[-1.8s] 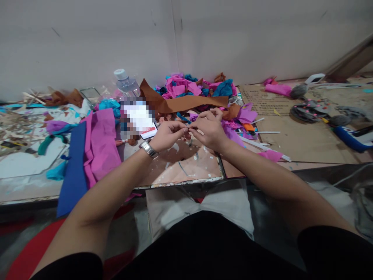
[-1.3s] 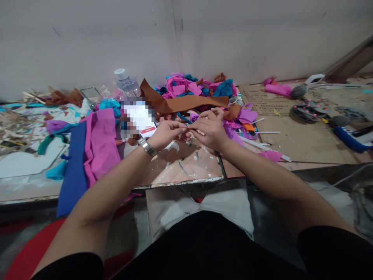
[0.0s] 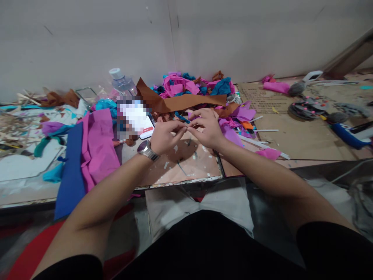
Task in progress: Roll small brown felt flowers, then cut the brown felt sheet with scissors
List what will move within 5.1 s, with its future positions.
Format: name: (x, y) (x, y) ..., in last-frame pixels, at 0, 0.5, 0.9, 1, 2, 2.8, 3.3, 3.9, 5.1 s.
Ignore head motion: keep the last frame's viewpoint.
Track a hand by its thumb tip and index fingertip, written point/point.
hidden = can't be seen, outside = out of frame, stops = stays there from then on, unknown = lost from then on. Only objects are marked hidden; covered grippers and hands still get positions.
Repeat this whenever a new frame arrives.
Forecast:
left hand: (187, 128)/(188, 130) (188, 129)/(190, 128) (188, 128)/(188, 130) (189, 129)/(188, 131) (188, 127)/(186, 133) (186, 122)/(186, 137) (189, 131)/(186, 139) stops

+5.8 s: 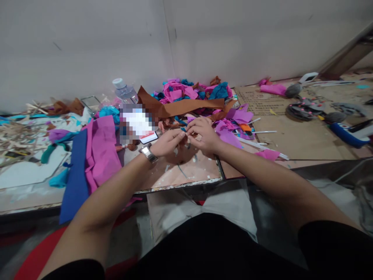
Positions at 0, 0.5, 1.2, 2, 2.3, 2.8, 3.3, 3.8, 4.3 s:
left hand: (188, 134)/(185, 144) (190, 135)/(182, 144) (186, 142)/(183, 147) (191, 143)/(187, 149) (191, 145)/(187, 149) (192, 148)/(183, 150) (189, 134)/(187, 144) (191, 143)/(187, 147) (190, 135)/(184, 142)

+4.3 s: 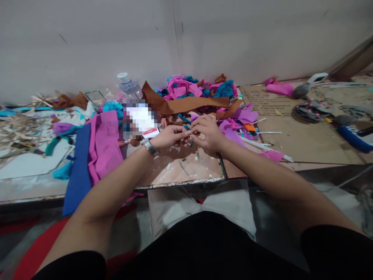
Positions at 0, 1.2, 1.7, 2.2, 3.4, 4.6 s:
left hand: (193, 133)/(187, 140) (193, 131)/(189, 132) (194, 134)/(190, 131) (193, 134)/(189, 134) (191, 132)/(192, 131) (192, 133)/(196, 128)

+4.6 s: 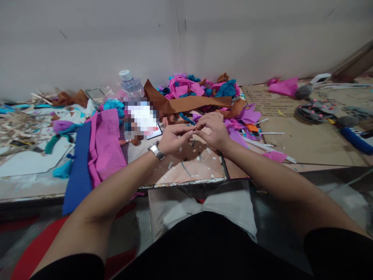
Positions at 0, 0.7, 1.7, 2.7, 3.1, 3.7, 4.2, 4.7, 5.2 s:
left hand: (195, 133)/(198, 128) (195, 132)/(198, 131) (194, 128)/(197, 131) (196, 131)/(197, 132) (195, 129)/(196, 129) (195, 126)/(191, 132) stops

